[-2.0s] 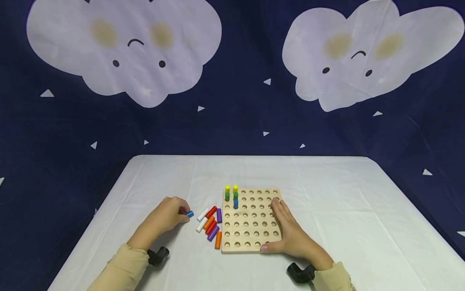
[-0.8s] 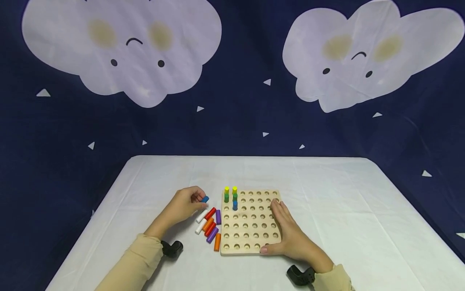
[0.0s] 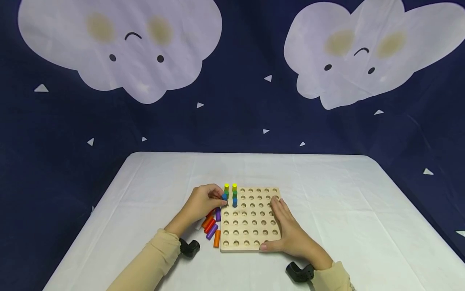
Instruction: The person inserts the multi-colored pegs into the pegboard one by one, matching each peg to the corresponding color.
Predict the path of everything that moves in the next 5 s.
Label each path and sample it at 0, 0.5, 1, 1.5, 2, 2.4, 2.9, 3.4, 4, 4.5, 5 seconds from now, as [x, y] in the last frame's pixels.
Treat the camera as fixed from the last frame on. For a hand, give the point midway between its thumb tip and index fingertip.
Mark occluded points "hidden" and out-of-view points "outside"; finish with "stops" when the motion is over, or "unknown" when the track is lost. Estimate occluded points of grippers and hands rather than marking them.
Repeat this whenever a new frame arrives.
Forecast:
white peg: [201, 212] [201, 212] [201, 212] [201, 212] [199, 212] [200, 211] [202, 208] [211, 199] [222, 200] [231, 204] [235, 209]
left hand: [226, 201] [227, 205] [218, 199] [202, 212] [199, 214] [201, 213] [203, 211] [213, 203] [223, 202] [233, 208] [237, 213]

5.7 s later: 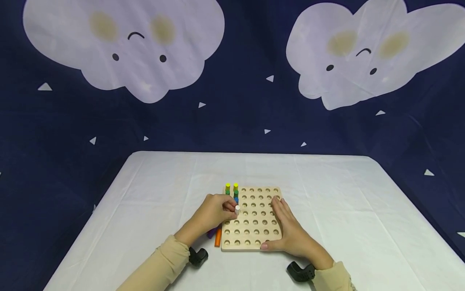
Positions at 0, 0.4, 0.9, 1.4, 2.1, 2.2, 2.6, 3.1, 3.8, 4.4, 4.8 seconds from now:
white peg: [201, 223] [201, 223] [201, 223] [202, 220] [197, 214] [198, 212] [198, 211] [199, 209] [221, 202] [227, 206] [227, 208]
left hand: [238, 213] [231, 213] [207, 213] [204, 223] [197, 214] [197, 213] [197, 212] [200, 212] [222, 205] [228, 209] [228, 211]

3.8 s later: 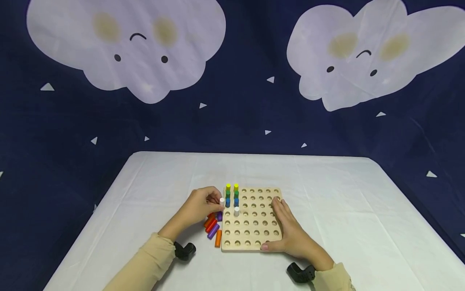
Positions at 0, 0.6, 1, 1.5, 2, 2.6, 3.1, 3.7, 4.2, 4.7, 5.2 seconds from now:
white peg: [222, 202] [228, 207] stops
red peg: [211, 210] [211, 210] [211, 210] [211, 210] [211, 210] [211, 208] [206, 210] [206, 210] [207, 211] [211, 205] [222, 208]
left hand: [223, 205] [228, 209] [228, 212] [228, 214] [215, 208] [212, 209] [207, 212] [209, 213] [209, 214] [213, 209] [224, 213]

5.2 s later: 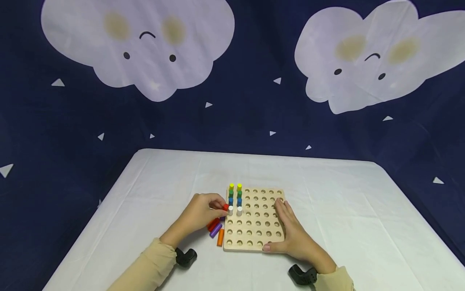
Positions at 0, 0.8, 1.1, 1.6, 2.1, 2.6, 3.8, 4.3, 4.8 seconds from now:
red peg: [226, 208] [231, 214] [237, 215] [241, 215] [239, 219] stops
left hand: [228, 212] [232, 218] [238, 220] [242, 219] [241, 223] [232, 218] [222, 211] stops

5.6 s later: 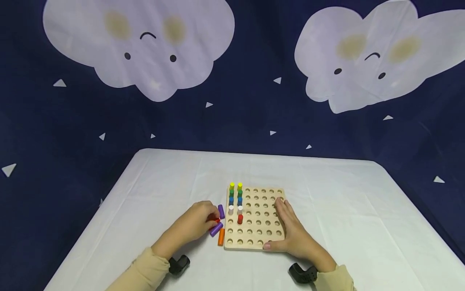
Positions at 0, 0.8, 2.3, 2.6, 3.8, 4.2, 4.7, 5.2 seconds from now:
red peg: [217, 221] [215, 221] [230, 211] [230, 213] [230, 218] stops
left hand: [218, 223] [215, 225] [232, 215] [232, 217] [224, 214] [213, 211] [211, 216] [214, 214]

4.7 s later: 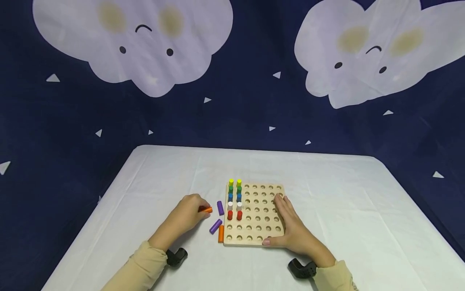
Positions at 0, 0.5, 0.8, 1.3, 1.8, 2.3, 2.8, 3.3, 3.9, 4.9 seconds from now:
orange peg: [207, 211] [211, 207] [214, 207] [229, 214] [239, 220] [239, 221] [236, 218] [239, 222] stops
left hand: [210, 213] [213, 211] [216, 212] [231, 220] [241, 225] [241, 225] [239, 223] [241, 227] [227, 216] [223, 235]

